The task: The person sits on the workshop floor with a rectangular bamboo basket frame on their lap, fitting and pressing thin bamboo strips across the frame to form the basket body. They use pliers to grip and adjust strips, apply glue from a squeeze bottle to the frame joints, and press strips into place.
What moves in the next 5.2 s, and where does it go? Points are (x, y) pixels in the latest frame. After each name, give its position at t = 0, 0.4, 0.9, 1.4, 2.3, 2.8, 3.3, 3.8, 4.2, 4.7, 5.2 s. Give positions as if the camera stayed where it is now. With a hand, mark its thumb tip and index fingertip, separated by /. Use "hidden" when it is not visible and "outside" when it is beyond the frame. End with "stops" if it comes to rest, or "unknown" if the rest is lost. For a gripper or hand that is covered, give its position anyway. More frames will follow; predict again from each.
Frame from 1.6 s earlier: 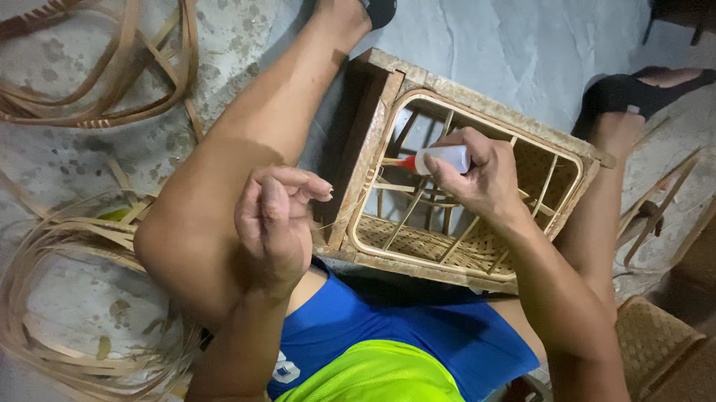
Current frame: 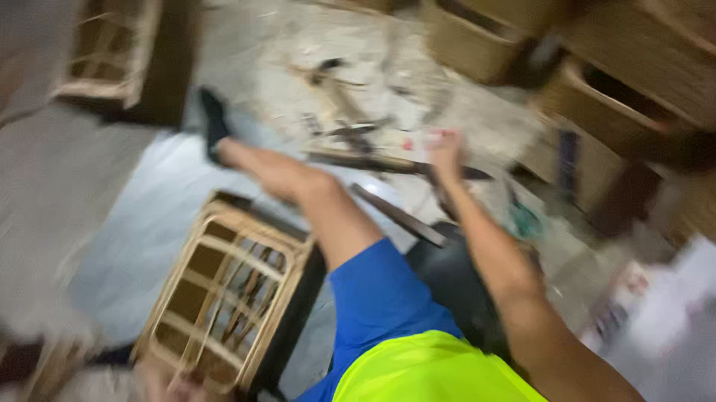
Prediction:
white glue bottle with red nozzle: (440, 138) (430, 125) (396, 130) stops
bamboo basket in wooden frame: (224, 296) (240, 269) (113, 249) (44, 249) stops
bamboo basket in wooden frame: (125, 56) (125, 56) (125, 56) (118, 59) (165, 191) (203, 245) (209, 244) (231, 243) (240, 236) (236, 258) (243, 258)
bunch of pale bamboo strips: hidden hidden hidden hidden (164, 177) (164, 177) (225, 239) (187, 217) (211, 201) (220, 224) (240, 86)
left hand: (194, 362)/(157, 366) (288, 289)/(244, 274) (132, 232)/(72, 228) (199, 222)/(180, 222) (166, 230)/(151, 233) (217, 302)/(199, 300) (218, 305)/(216, 297) (110, 302)/(138, 281) (140, 277)/(154, 281) (154, 309)/(163, 298) (237, 339)/(231, 333)
right hand: (424, 138)/(436, 124) (441, 133)/(449, 123) (442, 143)/(441, 133) (109, 51)/(140, 53) (234, 178)/(234, 171) (278, 224)/(266, 198) (229, 257)/(226, 251) (190, 215)/(178, 211) (226, 210)/(227, 203) (217, 228)/(221, 232) (250, 101)/(250, 84)

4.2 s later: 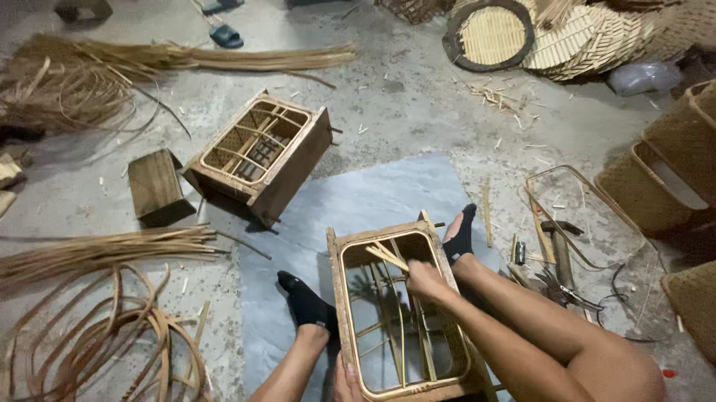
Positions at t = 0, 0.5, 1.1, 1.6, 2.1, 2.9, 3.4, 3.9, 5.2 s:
bamboo basket in wooden frame: (403, 313) (383, 327) (379, 333) (386, 322) (382, 322) (363, 330) (381, 321) (379, 302) (348, 317)
bunch of pale bamboo strips: (392, 258) (395, 287) (504, 212) (519, 250) stops
bunch of long bamboo strips: (418, 333) (418, 333) (418, 333) (384, 323) (389, 290) (562, 317) (672, 334) stops
bunch of short curved bamboo strips: hidden hidden (376, 335) (376, 335) (376, 335) (376, 335) (355, 312) (362, 337) (706, 368)
left hand: (307, 271)/(298, 276) (296, 306)/(297, 298) outside/(323, 387) (344, 388)/(336, 371) (339, 397)/(330, 377) outside/(309, 384) (354, 401)/(325, 364) (357, 394)/(324, 357) (358, 301)/(355, 297)
right hand: (402, 278)/(406, 273) (392, 289)/(389, 294) (495, 223)/(502, 211) (400, 302)/(403, 296) (370, 301)/(377, 308) (635, 286)/(640, 280) (365, 307)/(360, 296) (372, 340)/(376, 336) (705, 378)/outside

